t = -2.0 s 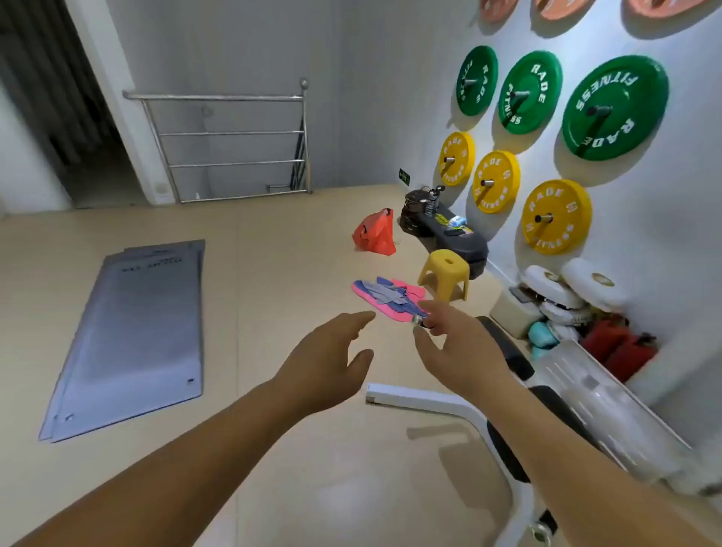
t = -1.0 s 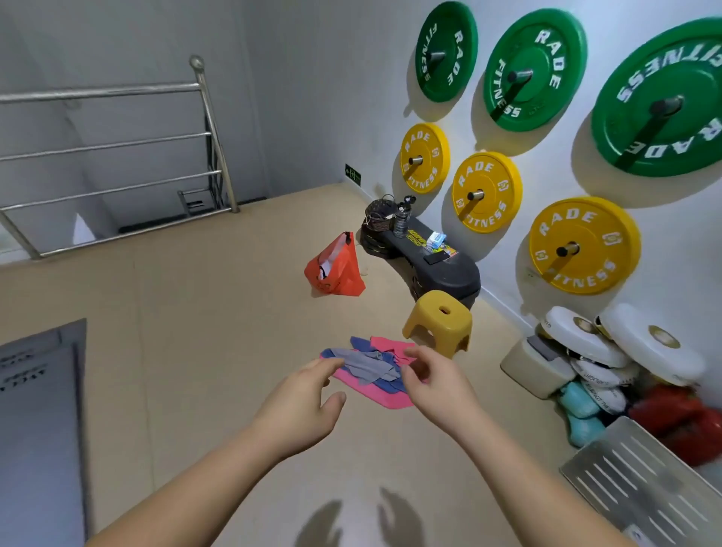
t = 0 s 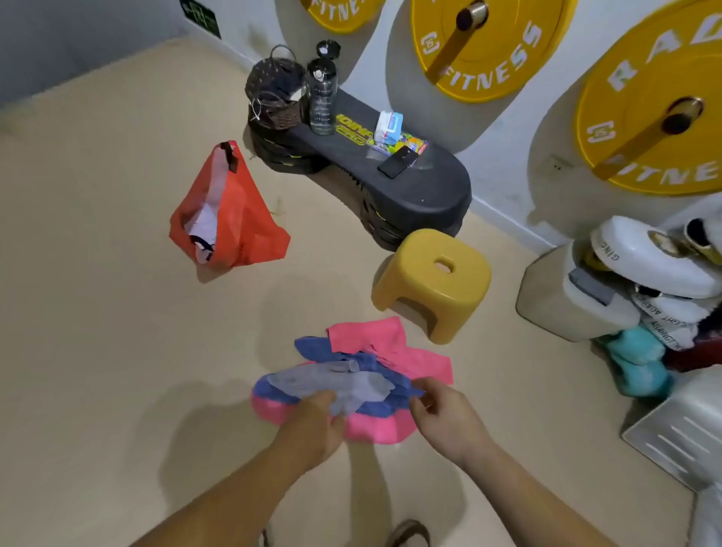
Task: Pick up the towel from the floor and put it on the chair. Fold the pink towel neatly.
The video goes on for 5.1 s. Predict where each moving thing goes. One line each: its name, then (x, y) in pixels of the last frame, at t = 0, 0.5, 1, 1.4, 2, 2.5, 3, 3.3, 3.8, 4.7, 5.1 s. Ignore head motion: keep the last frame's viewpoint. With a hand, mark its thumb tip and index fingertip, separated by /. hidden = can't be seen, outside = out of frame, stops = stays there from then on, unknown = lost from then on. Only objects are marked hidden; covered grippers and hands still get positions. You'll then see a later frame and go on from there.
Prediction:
bundle of gray, blue and pink towels: (338, 389) (339, 388) (342, 392) (335, 391) (344, 377) (411, 283) hidden hidden hidden hidden hidden
pink towel: (384, 344) (384, 344) (376, 354) (385, 402) (378, 412) (439, 391) outside hidden hidden hidden hidden
blue towel: (325, 350) (325, 350) (322, 351) (349, 365) (358, 356) (426, 226) hidden hidden hidden hidden hidden
left hand: (342, 418)/(343, 413) (333, 398)/(320, 392) (332, 375)/(323, 368) (336, 381)/(318, 370) (347, 348)/(340, 338) (406, 273)/(399, 238) unknown
right hand: (417, 403)/(407, 395) (366, 372)/(369, 356) (351, 368)/(348, 367) (357, 369)/(365, 361) (348, 349)/(348, 349) (431, 244)/(411, 268) unknown

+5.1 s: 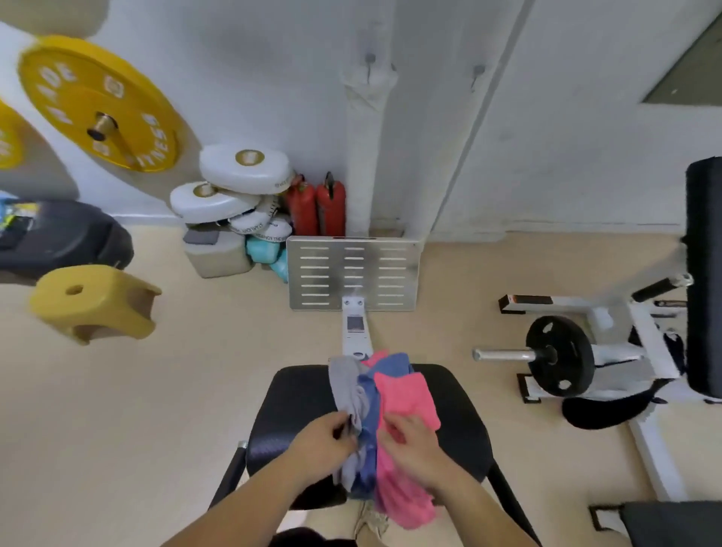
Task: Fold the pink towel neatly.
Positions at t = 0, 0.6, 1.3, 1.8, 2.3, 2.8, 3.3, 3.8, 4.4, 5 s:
bundle of gray, blue and pink towels: (359, 417) (355, 413) (350, 446) stops
pink towel: (406, 434) (395, 419) (389, 435) (403, 451) (411, 405) (396, 419) (420, 396) (391, 395) (393, 370) (413, 397)
blue towel: (370, 417) (365, 397) (391, 465) stops
left hand: (359, 438)/(352, 448) (342, 449)/(355, 426) (315, 459)/(323, 437) (379, 429)/(381, 375) (419, 344)/(421, 342) (418, 345)/(420, 281) (367, 390)/(365, 409) (421, 317)/(426, 314) (313, 406)/(287, 401) (384, 378)/(392, 355)
right hand: (380, 434)/(381, 434) (371, 429)/(371, 427) (390, 434)/(389, 439) (438, 396)/(438, 399) (463, 333)/(463, 341) (401, 334)/(418, 351) (492, 276)/(501, 287) (433, 342)/(421, 296) (556, 280)/(554, 264) (491, 357)/(500, 323)

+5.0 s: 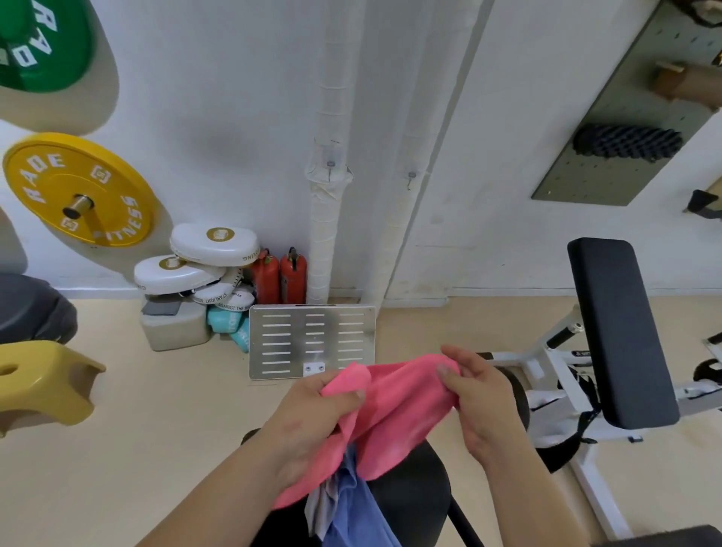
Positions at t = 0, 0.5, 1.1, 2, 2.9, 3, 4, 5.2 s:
pink towel: (384, 412) (500, 456) outside (561, 535) (544, 441) (545, 432) (604, 390) (455, 446)
left hand: (361, 396)/(366, 379) (486, 406)/(501, 399) (543, 469)/(577, 465) (548, 452)/(566, 457) (493, 370)/(512, 368) (495, 363)/(516, 362) (501, 319)/(509, 319) (401, 396)/(402, 400)
right hand: (437, 376)/(441, 352) (508, 398)/(502, 394) (542, 469)/(544, 465) (567, 471)/(562, 441) (624, 435)/(623, 426) (631, 419)/(631, 417) outside (509, 398)/(498, 389)

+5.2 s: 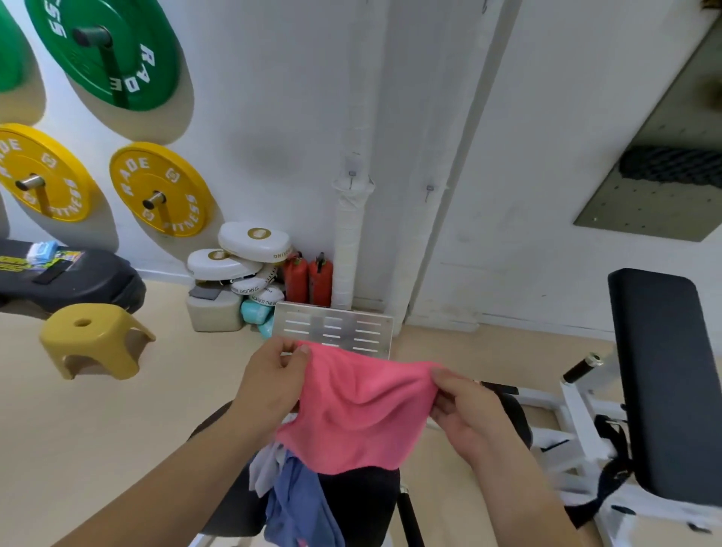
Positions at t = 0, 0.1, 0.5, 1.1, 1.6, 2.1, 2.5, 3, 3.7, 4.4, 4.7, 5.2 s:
pink towel: (357, 406) (367, 410) (400, 479) (436, 499) (415, 455) (393, 471) (429, 436) (371, 477) (425, 440) (425, 443) (410, 452) (386, 498)
left hand: (304, 343)/(309, 348) (327, 353)/(331, 356) (389, 392)/(403, 392) (445, 430)/(464, 413) (414, 411)/(434, 416) (381, 405)/(399, 409) (374, 394)/(387, 388) (386, 389)/(407, 388) (396, 506)/(387, 478) (364, 463)/(346, 460) (333, 418)/(324, 428) (354, 441)/(336, 460)
right hand: (429, 379)/(427, 373) (422, 385)/(417, 377) (420, 395)/(421, 391) (447, 427)/(427, 415) (455, 437)/(446, 419) (441, 459)/(446, 453) (468, 398)/(474, 392) (429, 408)/(412, 373) (465, 335)/(483, 368) (494, 359)/(487, 373) (491, 379)/(486, 401) (439, 429)/(440, 438)

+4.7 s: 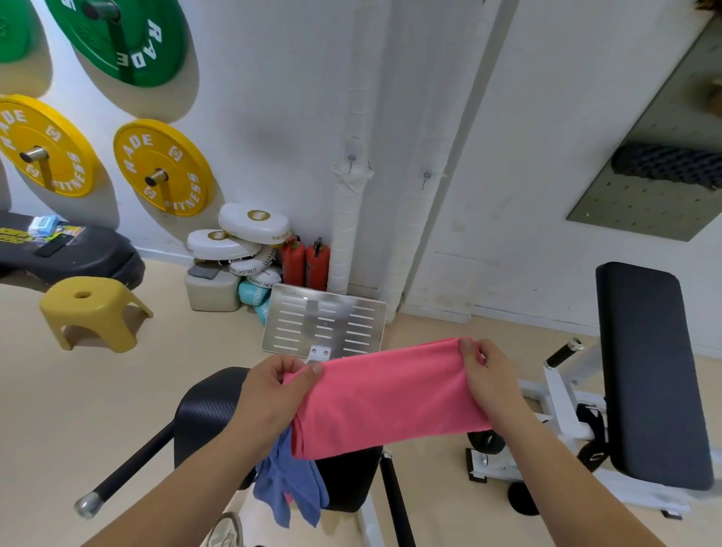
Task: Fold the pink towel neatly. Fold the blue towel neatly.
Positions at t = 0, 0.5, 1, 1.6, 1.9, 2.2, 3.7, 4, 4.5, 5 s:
pink towel: (389, 397) (366, 438) (373, 429) (377, 422) (380, 421) (320, 410) (228, 415) stops
left hand: (320, 363)/(311, 373) (338, 385)/(321, 404) (367, 395)/(376, 386) (377, 427)/(409, 398) (352, 387)/(354, 368) (303, 383)/(307, 384) (171, 438)/(202, 408) (174, 446)/(203, 411) (208, 407)/(228, 391) (214, 392)/(230, 382)
right hand: (468, 338)/(462, 358) (417, 379)/(418, 388) (381, 393)/(377, 396) (382, 400)/(382, 397) (390, 385)/(386, 385) (344, 356)/(332, 359) (215, 419)/(231, 382) (216, 422)/(231, 381) (280, 396)/(290, 388) (304, 382)/(301, 386)

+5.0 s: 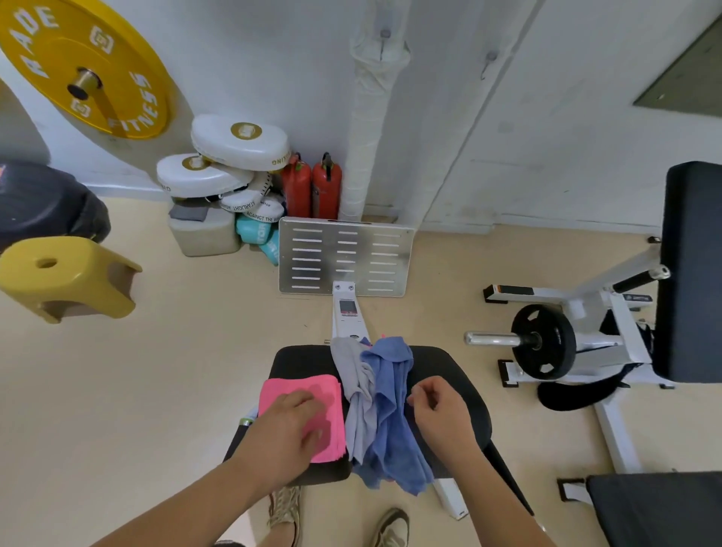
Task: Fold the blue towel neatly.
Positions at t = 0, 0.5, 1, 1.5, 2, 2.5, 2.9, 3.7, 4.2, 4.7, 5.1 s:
blue towel: (391, 415) (391, 415) (394, 405) (412, 407) (550, 483) outside outside outside outside outside outside
left hand: (315, 427)/(325, 404) (343, 403)/(346, 397) (375, 360)/(377, 350) (425, 358)/(432, 366) (571, 442)/(557, 449) outside outside outside outside outside/(711, 484) outside
right hand: (418, 392)/(416, 398) (389, 405)/(391, 417) (420, 393)/(420, 397) (435, 389)/(440, 350) (639, 370)/(621, 383) outside outside outside outside outside outside

